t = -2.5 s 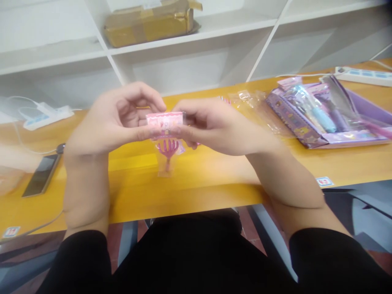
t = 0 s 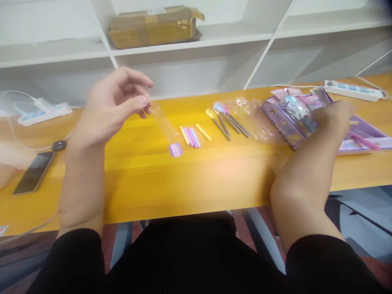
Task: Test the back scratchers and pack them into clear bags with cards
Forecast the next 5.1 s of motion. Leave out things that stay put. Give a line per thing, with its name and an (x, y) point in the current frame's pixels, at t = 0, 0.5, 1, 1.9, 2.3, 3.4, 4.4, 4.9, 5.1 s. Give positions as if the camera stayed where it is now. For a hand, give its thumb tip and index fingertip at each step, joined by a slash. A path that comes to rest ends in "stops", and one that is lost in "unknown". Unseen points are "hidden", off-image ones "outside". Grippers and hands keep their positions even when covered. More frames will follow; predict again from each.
blue telescopic back scratcher: (227, 118) (227, 118) (216, 120) (198, 123) (196, 122) (200, 77) (250, 54) (259, 49) (260, 49)
blue handle sleeve: (195, 137) (195, 137) (195, 137) (195, 137) (203, 138) (182, 112) (168, 101) stops
left hand: (159, 103)/(152, 88) (158, 105)/(154, 93) (159, 108)/(159, 96) (163, 108)/(161, 99) (162, 107)/(159, 98) (172, 126)/(176, 123) (163, 109)/(173, 92) stops

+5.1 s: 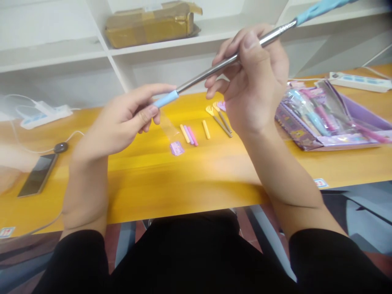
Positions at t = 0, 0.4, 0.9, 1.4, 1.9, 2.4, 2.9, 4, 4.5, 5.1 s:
blue telescopic back scratcher: (260, 42) (259, 43) (251, 44) (251, 44) (242, 50) (227, 59) (206, 75) (200, 78) (201, 91) (199, 96)
blue handle sleeve: (165, 100) (164, 98) (164, 102) (164, 98) (159, 95) (148, 95) (133, 101) (125, 104) (119, 107) (121, 111)
left hand: (162, 109)/(173, 90) (162, 108)/(174, 87) (159, 109)/(175, 91) (161, 104)/(174, 85) (162, 103)/(168, 84) (155, 101)/(160, 84) (142, 86)/(144, 93) (128, 70)/(137, 89) (107, 79)/(122, 80) (102, 87)/(122, 86)
right hand: (229, 37)/(235, 54) (224, 37)/(227, 55) (229, 37)/(221, 60) (229, 37)/(220, 60) outside/(226, 43) (291, 16)/(293, 6) (246, 43)/(261, 55) (238, 41)/(253, 55) (249, 40)/(261, 79) (240, 55)/(253, 83)

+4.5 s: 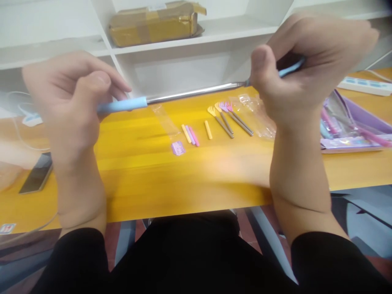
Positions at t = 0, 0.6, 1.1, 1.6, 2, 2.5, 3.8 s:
blue telescopic back scratcher: (205, 91) (203, 96) (205, 106) (199, 111) (194, 113) (190, 118) (173, 117)
blue handle sleeve: (123, 105) (124, 109) (158, 117) (154, 119) (157, 119) (158, 121) hidden
left hand: (112, 77)/(126, 79) (106, 85)/(127, 85) (140, 96)/(156, 108) (139, 100)/(155, 109) (142, 104)/(160, 113) (143, 98)/(159, 113) (162, 127)/(166, 128)
right hand: (254, 40)/(265, 80) (245, 55)/(257, 84) (244, 41)/(258, 90) (215, 68)/(235, 100) (201, 79)/(226, 101) (192, 81)/(217, 107) (183, 104)/(200, 109)

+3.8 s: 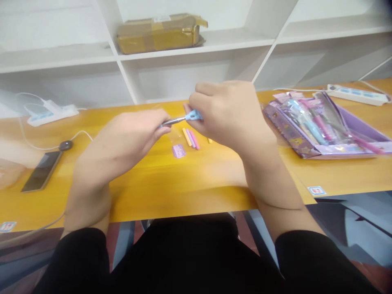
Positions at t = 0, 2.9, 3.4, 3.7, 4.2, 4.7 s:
blue telescopic back scratcher: (176, 121) (195, 59) (204, 61) (199, 68) (185, 80) (179, 101)
blue handle sleeve: hidden hidden hidden (123, 79) (133, 82) (157, 100)
right hand: (185, 109)/(202, 114) (317, 52)/(329, 52) (295, 51)/(304, 54) (258, 64)/(262, 64) (216, 88)/(223, 88) (190, 105)/(196, 114)

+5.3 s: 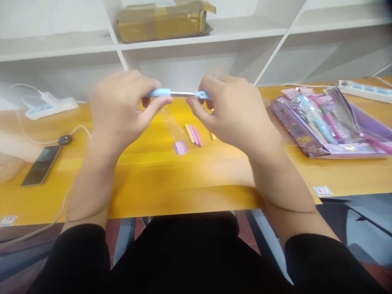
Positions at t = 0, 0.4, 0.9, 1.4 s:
blue handle sleeve: (159, 92) (157, 92) (156, 90) (154, 86)
left hand: (171, 100)/(161, 97) (171, 100)/(158, 97) (173, 98)/(153, 100) (171, 96)/(151, 95)
right hand: (186, 99)/(197, 107) (181, 98)/(199, 108) (184, 90)/(195, 109) (191, 84)/(196, 100)

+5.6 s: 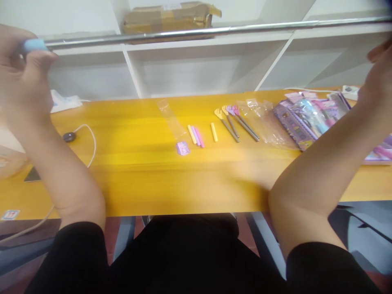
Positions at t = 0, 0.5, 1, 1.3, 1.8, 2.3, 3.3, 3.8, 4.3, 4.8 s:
blue telescopic back scratcher: hidden hidden (210, 48) (203, 59) (190, 92) (174, 91) (171, 96) (169, 96) stops
blue handle sleeve: hidden hidden (107, 57) (124, 63) (165, 93) (150, 87) (148, 90) (150, 93) (124, 87) (102, 82)

